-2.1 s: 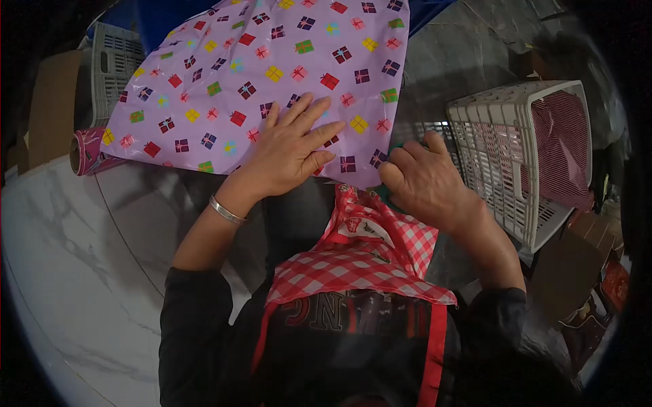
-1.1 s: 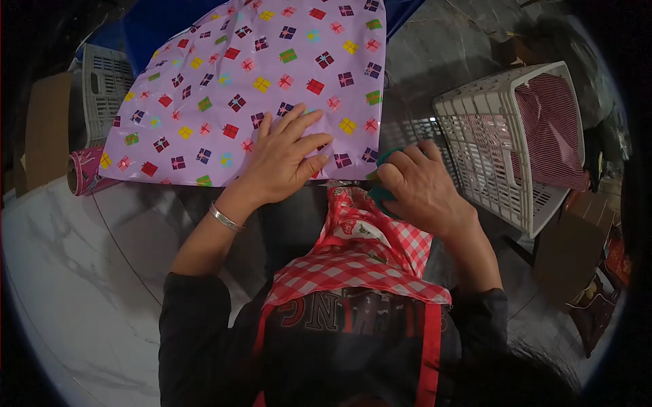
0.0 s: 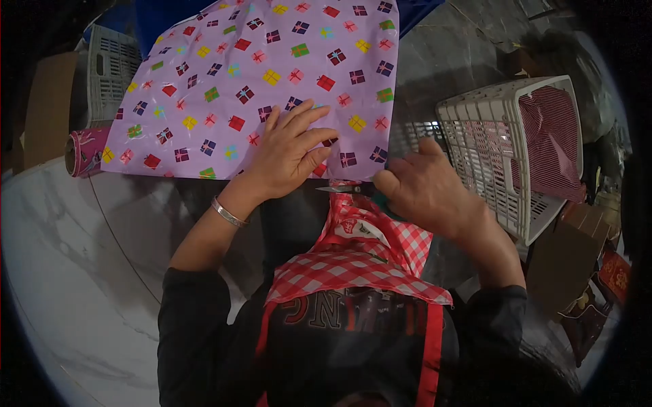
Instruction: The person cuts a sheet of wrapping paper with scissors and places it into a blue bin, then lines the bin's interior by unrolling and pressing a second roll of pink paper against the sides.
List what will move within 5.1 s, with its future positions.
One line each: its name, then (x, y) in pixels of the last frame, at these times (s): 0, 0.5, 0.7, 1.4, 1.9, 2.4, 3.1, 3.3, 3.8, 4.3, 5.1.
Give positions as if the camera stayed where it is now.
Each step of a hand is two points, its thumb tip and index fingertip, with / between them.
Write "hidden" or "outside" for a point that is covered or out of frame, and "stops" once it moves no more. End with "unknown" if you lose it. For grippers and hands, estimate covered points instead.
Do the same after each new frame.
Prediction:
lilac gift-print wrapping paper sheet: (269, 86) (271, 87) (271, 86) (279, 81) (274, 82) (295, 105) (244, 71) (245, 71) (246, 72) (248, 75) (240, 79)
green-handled scissors: (371, 190) (403, 203) (398, 200) (412, 164) (418, 156) (441, 148) (420, 129) (403, 128) (393, 120) (383, 110) (412, 153)
left hand: (323, 152)/(331, 134) (341, 177)/(329, 141) (340, 168)/(327, 146) (305, 173)/(300, 130) (312, 172)/(308, 137) (295, 175)/(311, 152) (297, 154)/(301, 135) (299, 151)/(302, 133) (309, 158)/(312, 131) (356, 148)/(341, 129) (364, 154)/(340, 140)
right hand: (394, 191)/(390, 184) (417, 216)/(423, 193) (414, 212)/(418, 189) (396, 172)/(412, 141) (396, 161)/(418, 134) (415, 148)/(445, 118) (401, 123)/(423, 107) (390, 125)/(410, 110) (381, 124)/(399, 99) (368, 123)/(389, 80) (434, 161)/(416, 131)

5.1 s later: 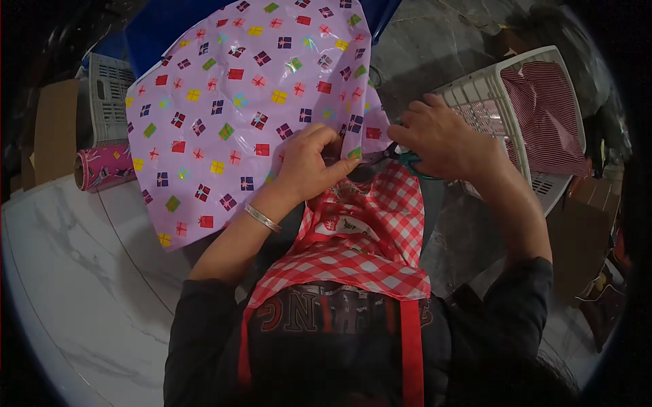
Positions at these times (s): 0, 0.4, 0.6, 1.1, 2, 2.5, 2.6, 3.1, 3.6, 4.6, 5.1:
lilac gift-print wrapping paper sheet: (248, 107) (248, 105) (251, 103) (272, 107) (258, 118) (253, 121) (252, 122) (255, 125) (252, 128) (249, 127) (245, 126)
green-handled scissors: (399, 155) (399, 152) (400, 157) (410, 171) (400, 181) (393, 182) (390, 182) (389, 185) (384, 188) (367, 187) (348, 186)
left hand: (357, 160)/(337, 151) (356, 157)/(337, 152) (359, 163)/(342, 158) (301, 184)/(290, 153) (295, 190)/(284, 163) (296, 201)/(285, 170) (294, 202)/(284, 171) (293, 196)/(312, 182) (293, 198)/(310, 186) (286, 211)/(289, 189) (279, 205)/(287, 191)
right hand: (420, 159)/(400, 135) (423, 156)/(401, 134) (421, 159)/(403, 142) (412, 169)/(399, 151) (405, 169)/(393, 161) (390, 164)/(375, 155) (387, 165)/(370, 155) (386, 182)/(366, 161) (382, 174)/(363, 162) (369, 174)/(336, 163) (357, 179)/(321, 164)

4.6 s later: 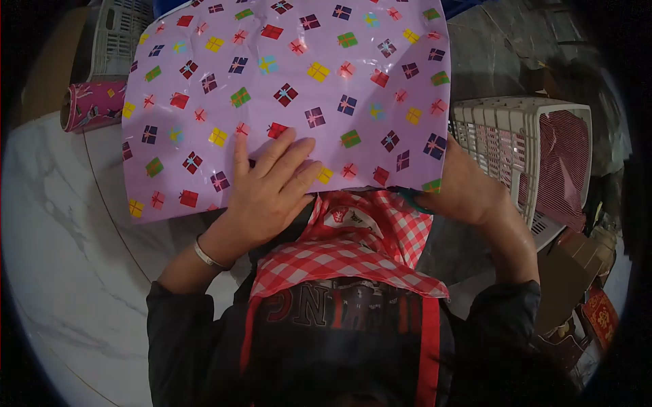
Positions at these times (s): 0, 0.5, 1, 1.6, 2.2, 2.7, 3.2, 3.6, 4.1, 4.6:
green-handled scissors: (405, 194) (385, 188) (386, 188) (391, 191) (370, 194) (369, 194) (369, 197) (372, 196) (389, 196) (388, 181)
left hand: (307, 197)/(318, 173) (300, 187)/(313, 173) (296, 187)/(314, 176) (282, 200)/(294, 166) (276, 196)/(286, 168) (284, 190)/(294, 168) (289, 194)/(296, 169) (291, 187)/(299, 166) (297, 185)/(302, 164) (333, 186)/(318, 165)
right hand: (411, 181)/(381, 159) (396, 182)/(363, 156) (396, 179)/(358, 154) (393, 177)/(372, 158) (379, 189)/(364, 174) (386, 195)/(365, 176) (381, 191)/(363, 179) (388, 189)/(372, 180) (409, 198)/(395, 187) (415, 185)/(406, 176)

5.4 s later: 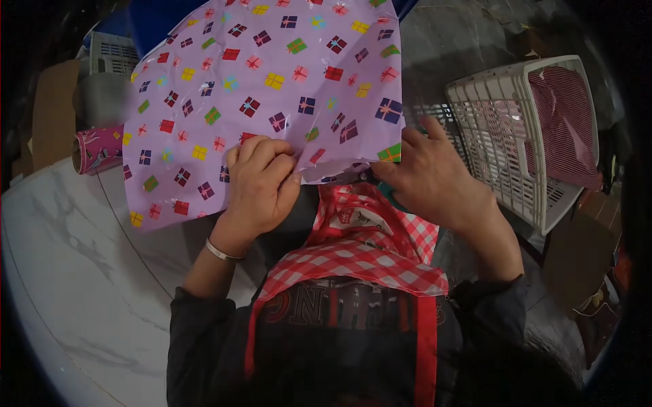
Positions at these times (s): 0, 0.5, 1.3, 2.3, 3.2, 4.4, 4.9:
green-handled scissors: (375, 179) (366, 188) (358, 163) (346, 184) (339, 192) (328, 191) (337, 190)
left hand: (295, 177)/(291, 165) (281, 170)/(279, 163) (299, 172)/(287, 165) (286, 178)/(276, 159) (279, 179)/(278, 144) (276, 173)/(275, 135) (271, 168)/(270, 132)
right hand: (394, 175)/(381, 162) (393, 187)/(380, 174) (388, 173)/(374, 149) (370, 170)/(346, 160) (342, 174)/(318, 161) (342, 177)/(318, 164) (355, 177)/(331, 165)

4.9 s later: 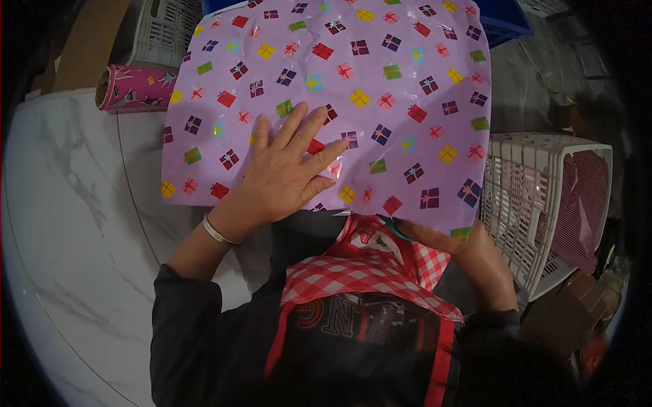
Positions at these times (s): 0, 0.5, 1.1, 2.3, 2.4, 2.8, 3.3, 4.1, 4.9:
left hand: (329, 181)/(339, 145) (329, 181)/(340, 145) (327, 180)/(339, 145) (197, 153)/(172, 117) (197, 160)/(185, 126) (312, 189)/(335, 159) unknown
right hand: (403, 214)/(388, 199) (392, 209)/(379, 183) (399, 205)/(379, 190) (402, 218)/(382, 203) (404, 210)/(384, 194) (404, 213)/(385, 199) (393, 223)/(378, 201) (393, 221)/(379, 196) (403, 206)/(387, 196)

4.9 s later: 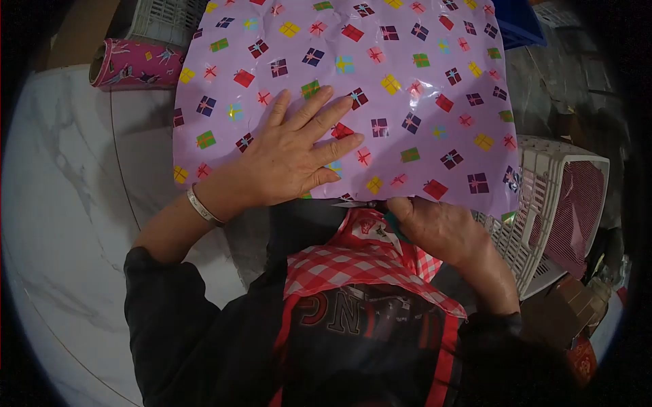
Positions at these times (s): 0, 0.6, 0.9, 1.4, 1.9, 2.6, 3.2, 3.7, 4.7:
lilac gift-print wrapping paper sheet: (344, 93) (349, 94) (351, 94) hidden hidden (351, 95) (359, 90) (373, 82) (368, 82)
green-handled scissors: (381, 207) (378, 209) (374, 210) (369, 204) (362, 202) (358, 203) (367, 199) (395, 189) (380, 188)
right hand: (410, 195)/(395, 183) (401, 212)/(394, 200) (396, 214)/(392, 206) (402, 214)/(385, 196) (381, 195)/(375, 186) (381, 210)/(380, 199) (388, 204)/(389, 194) (423, 195)/(417, 178) (403, 194)/(401, 179)

